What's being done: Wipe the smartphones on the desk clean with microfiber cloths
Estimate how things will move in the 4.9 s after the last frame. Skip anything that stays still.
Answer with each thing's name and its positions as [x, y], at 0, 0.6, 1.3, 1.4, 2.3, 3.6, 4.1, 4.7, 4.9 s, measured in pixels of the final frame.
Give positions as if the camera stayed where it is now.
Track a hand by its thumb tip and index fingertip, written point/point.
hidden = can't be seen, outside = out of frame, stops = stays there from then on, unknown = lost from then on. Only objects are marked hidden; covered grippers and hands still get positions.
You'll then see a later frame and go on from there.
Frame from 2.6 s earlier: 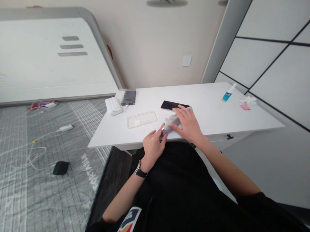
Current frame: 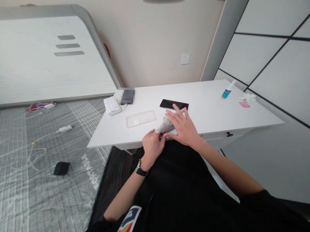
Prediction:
grey microfiber cloth: [167, 124] [173, 117] [172, 117] [171, 118] [167, 124] [164, 125] stops
right hand: [165, 133]/[166, 114] [166, 129]/[171, 110] [165, 127]/[170, 111] [163, 131]/[168, 113] [161, 135]/[165, 114] [159, 138]/[162, 117] [161, 133]/[162, 113] [159, 136]/[162, 115] [161, 134]/[162, 115]

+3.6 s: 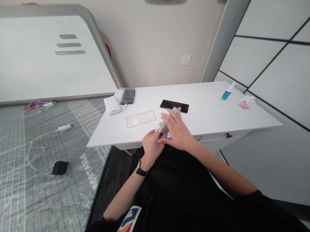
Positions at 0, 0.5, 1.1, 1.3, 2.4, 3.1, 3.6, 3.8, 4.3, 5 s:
grey microfiber cloth: [164, 125] [165, 123] [166, 123] [165, 123] [173, 111] [173, 109] [167, 124] [173, 116] [169, 117] [172, 116]
left hand: [165, 133]/[162, 137] [165, 133]/[162, 136] [165, 133]/[162, 137] [165, 134]/[162, 138] [175, 120]/[175, 121] [177, 118]/[173, 120] unknown
right hand: [159, 139]/[162, 117] [161, 133]/[163, 114] [159, 136]/[162, 116] [161, 134]/[162, 116] [176, 111]/[174, 111] [177, 106]/[176, 111] [166, 121]/[162, 117] [170, 115]/[172, 111] [169, 117]/[165, 111] [170, 116]/[168, 110]

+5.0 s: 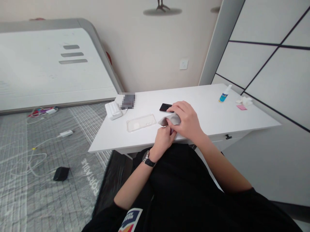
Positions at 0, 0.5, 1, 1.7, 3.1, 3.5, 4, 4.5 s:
right hand: [168, 119]/[167, 113] [168, 121]/[164, 121] [169, 120]/[165, 117] [168, 119]/[163, 115] [171, 118]/[173, 114] [171, 116]/[174, 113] [169, 117]/[170, 114] [169, 119]/[168, 120]

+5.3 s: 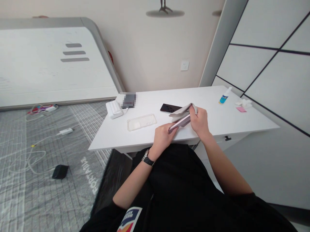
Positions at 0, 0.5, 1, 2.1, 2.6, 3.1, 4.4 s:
grey microfiber cloth: [184, 111] [165, 131] [169, 130] [176, 119] [174, 121] [171, 124] [172, 123]
left hand: [177, 128]/[177, 127] [173, 129]/[173, 132] [174, 132]/[174, 132] [176, 129]/[175, 134] stops
right hand: [190, 106]/[189, 116] [165, 133]/[163, 124] [166, 137]/[164, 123] [180, 120]/[172, 117] [178, 119]/[171, 118] [175, 123]/[168, 122] [177, 120]/[170, 119]

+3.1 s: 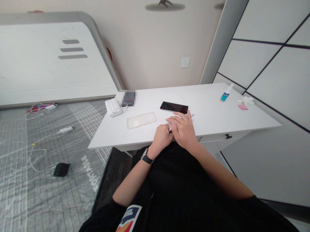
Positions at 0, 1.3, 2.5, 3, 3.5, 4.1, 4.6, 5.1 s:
right hand: [175, 121]/[168, 120] [177, 118]/[170, 117] [183, 114]/[177, 114] [179, 117]/[173, 115] [176, 120]/[169, 119] [176, 117]/[172, 120] [178, 115]/[173, 118] [179, 117]/[172, 117]

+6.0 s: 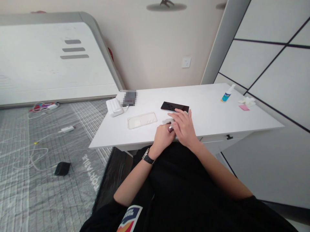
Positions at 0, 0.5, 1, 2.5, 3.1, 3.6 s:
grey microfiber cloth: [169, 121] [166, 123] [170, 121] [175, 119] [173, 122] [173, 122]
right hand: [174, 122]/[168, 114] [172, 121]/[166, 120] [175, 117]/[169, 114] [178, 118]/[172, 113] [181, 121]/[173, 117] [178, 122]/[172, 115]

